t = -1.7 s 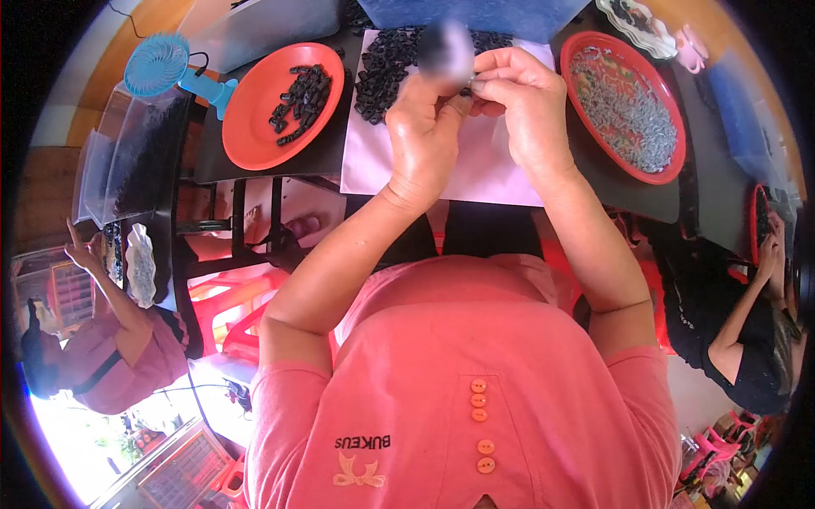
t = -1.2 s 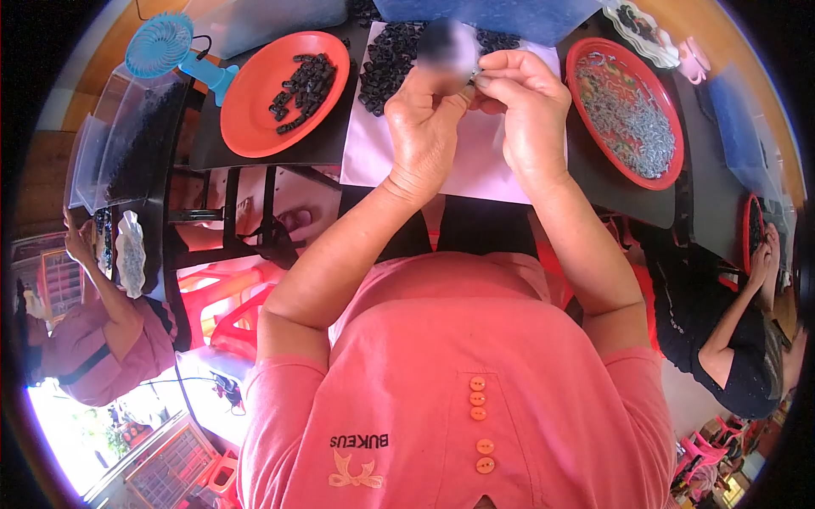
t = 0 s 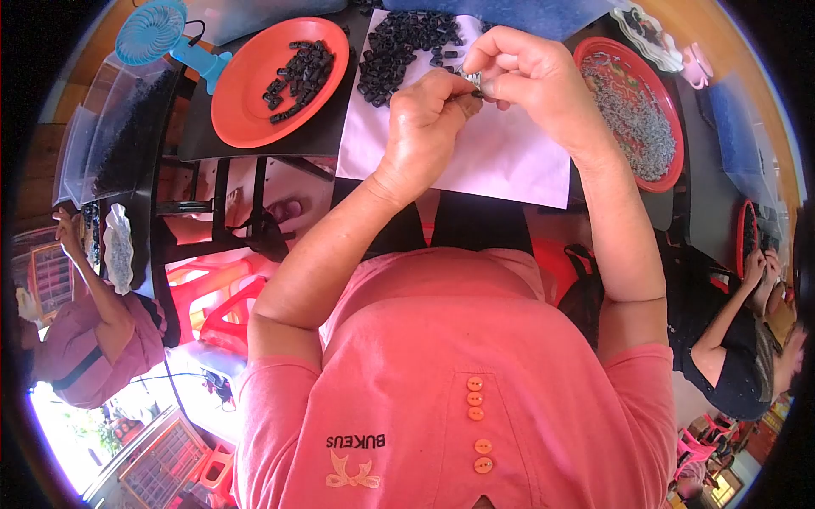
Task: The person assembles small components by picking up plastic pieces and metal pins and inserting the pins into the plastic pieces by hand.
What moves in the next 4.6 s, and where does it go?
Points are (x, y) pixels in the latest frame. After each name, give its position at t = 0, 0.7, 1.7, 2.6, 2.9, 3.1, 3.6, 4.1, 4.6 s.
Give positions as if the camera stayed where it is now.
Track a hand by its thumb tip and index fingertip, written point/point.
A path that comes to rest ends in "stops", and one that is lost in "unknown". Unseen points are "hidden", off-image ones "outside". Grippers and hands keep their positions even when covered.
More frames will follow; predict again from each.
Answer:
small black plastic piece: (476, 94) (461, 93) (422, 104) (414, 99) (406, 90) (394, 51) (430, 72) (446, 82) (447, 86)
small black plastic piece: hidden hidden (443, 80) (442, 81) (442, 81) (425, 124) (453, 82) stops
left hand: (476, 104)/(472, 99) (460, 93)/(463, 96) (412, 106)/(422, 112) (399, 102)/(410, 102) (395, 93)/(407, 94) (380, 61)/(396, 56) (424, 74)/(429, 74) (441, 87)/(446, 84) (445, 92)/(449, 90)
right hand: (489, 83)/(475, 73) (479, 105)/(473, 83) (447, 65)/(440, 66) (419, 78)/(417, 71) (452, 78)/(442, 75) (435, 126)/(420, 112) (469, 84)/(462, 71) (464, 75)/(448, 62) (462, 76)/(450, 65)

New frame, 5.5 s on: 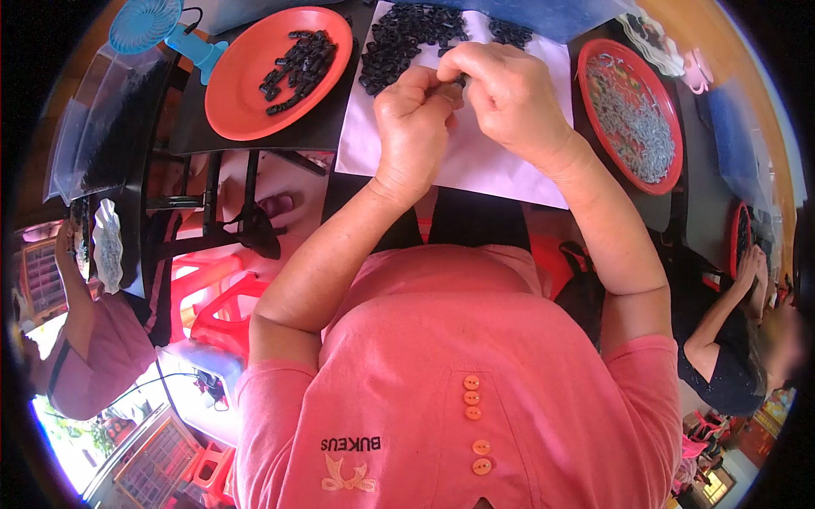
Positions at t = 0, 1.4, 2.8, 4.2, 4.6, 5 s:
small black plastic piece: hidden hidden (528, 73) (525, 104) (520, 110) (517, 109)
small metal pin: hidden hidden (570, 89) (526, 92) (528, 100) (525, 103)
left hand: (455, 88)/(459, 84) (423, 103)/(435, 101) (528, 67)/(518, 69) (530, 108)/(525, 99) (522, 117)/(515, 100) (515, 114)/(512, 101)
right hand: (468, 80)/(451, 72) (422, 126)/(426, 93) (574, 95)/(577, 87) (534, 94)/(532, 89) (538, 98)/(539, 94) (536, 105)/(532, 101)

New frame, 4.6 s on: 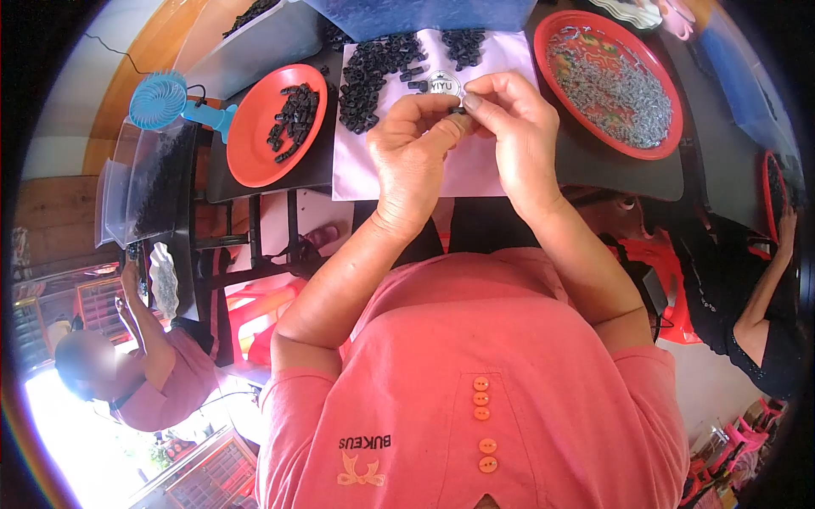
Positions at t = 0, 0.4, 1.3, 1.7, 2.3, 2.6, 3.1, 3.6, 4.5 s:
small black plastic piece: (460, 112) (452, 113) (436, 129) (442, 132) (439, 134) (436, 139) (431, 135) (416, 115) (415, 110)
left hand: (462, 118)/(455, 104) (450, 118)/(447, 107) (427, 126)/(435, 125) (430, 129)/(433, 127) (434, 135)/(429, 126) (435, 139)/(422, 127) (425, 131)/(415, 124) (415, 117)/(421, 118) (409, 113)/(416, 114)
right hand: (470, 96)/(470, 91) (467, 104)/(464, 101) (452, 125)/(440, 117) (459, 125)/(438, 118) (452, 123)/(439, 119) (448, 123)/(429, 125) (448, 142)/(434, 125) (458, 97)/(449, 95) (476, 61)/(462, 57)

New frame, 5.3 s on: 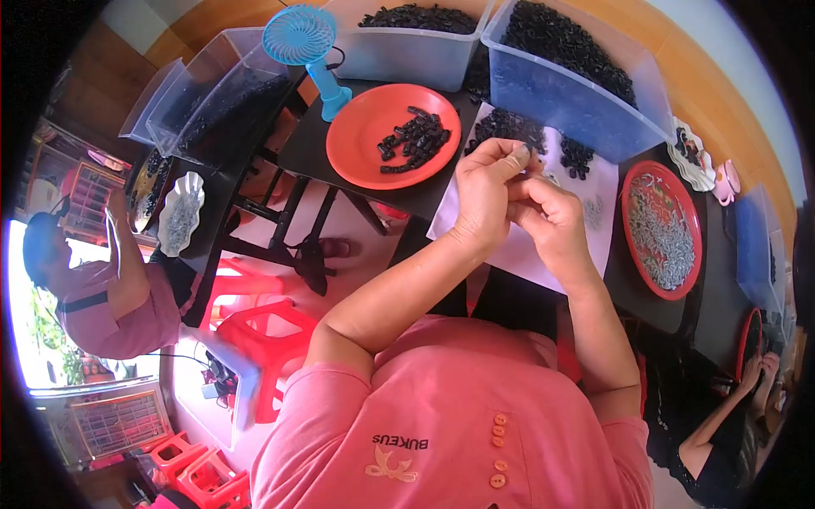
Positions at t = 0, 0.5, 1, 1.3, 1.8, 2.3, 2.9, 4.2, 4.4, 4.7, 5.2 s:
small black plastic piece: (526, 149) (521, 156) (528, 164) (530, 172) (524, 174) (538, 187) (536, 192) (539, 199) (538, 198) (537, 195) hidden
left hand: (522, 150)/(528, 153) (513, 157)/(521, 160) (518, 164)/(529, 170) (523, 172)/(529, 177) (518, 176)/(522, 175) (532, 190)/(536, 189) (531, 192)/(535, 191) (536, 202)/(537, 199) (535, 202)/(536, 198) stops
right hand: (508, 209)/(508, 201) (504, 219)/(501, 213) (516, 226)/(516, 221) (516, 233)/(518, 229) (515, 232)/(516, 226) (553, 182)/(544, 166) (547, 185)/(541, 176) (556, 193)/(543, 185) (555, 197)/(543, 185) (553, 190)/(545, 182) (538, 204)/(536, 188)

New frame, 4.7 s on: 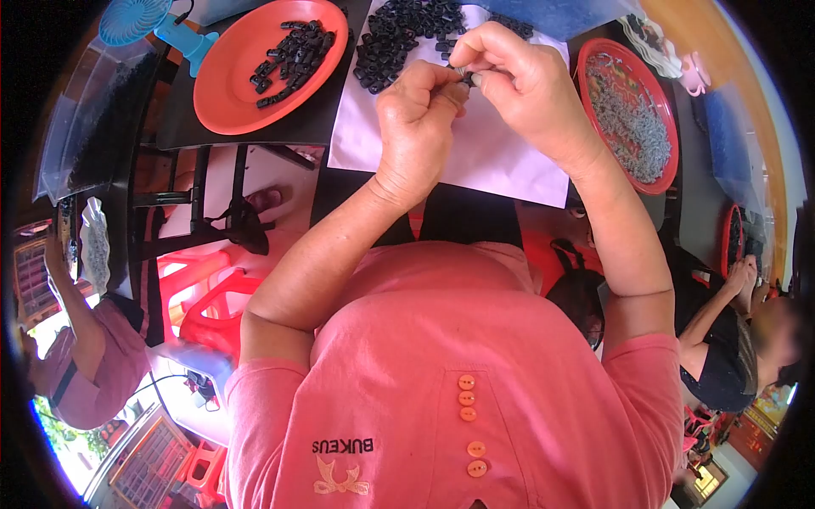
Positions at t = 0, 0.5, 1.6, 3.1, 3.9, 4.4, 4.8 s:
small metal pin: hidden hidden hidden (471, 95) (508, 86) (495, 87) hidden
left hand: (460, 87)/(462, 83) (455, 85)/(458, 88) (379, 40)/(378, 29) (453, 81)/(446, 81) (449, 54)/(451, 44) (487, 94)/(486, 91) (478, 101)/(480, 106)
right hand: (485, 69)/(470, 59) (467, 91)/(457, 68) (567, 74)/(569, 56) (480, 100)/(473, 89) (515, 89)/(515, 85) (505, 94)/(506, 85) (493, 114)/(495, 99)

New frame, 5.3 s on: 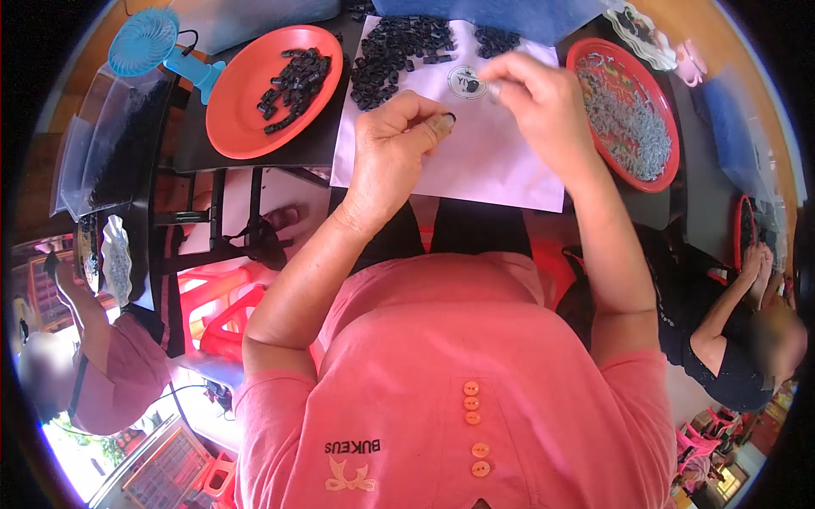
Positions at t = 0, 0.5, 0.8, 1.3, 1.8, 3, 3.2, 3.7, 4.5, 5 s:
small black plastic piece: (450, 117) (448, 126) (446, 128) (393, 59) (422, 82) (447, 104) (449, 106) (450, 109) hidden hidden
small black plastic piece: hidden hidden (422, 67) (413, 140) hidden (450, 100) (451, 102) (451, 104) hidden hidden
left hand: (451, 122)/(452, 122) (447, 132)/(445, 132) (444, 137)/(441, 133) (381, 63)/(397, 65) (413, 83)/(421, 85) (442, 105)/(446, 105) (443, 106)/(447, 106) (447, 113)/(450, 108) (436, 109)/(442, 112) (416, 101)/(428, 98)
right hand: (494, 88)/(483, 79) (437, 58)/(425, 54) (423, 65)/(423, 58) (431, 138)/(422, 129) (456, 123)/(452, 113) (456, 94)/(444, 90) (462, 93)/(442, 90) (463, 92)/(441, 88) (446, 115)/(433, 101) (414, 116)/(401, 95)

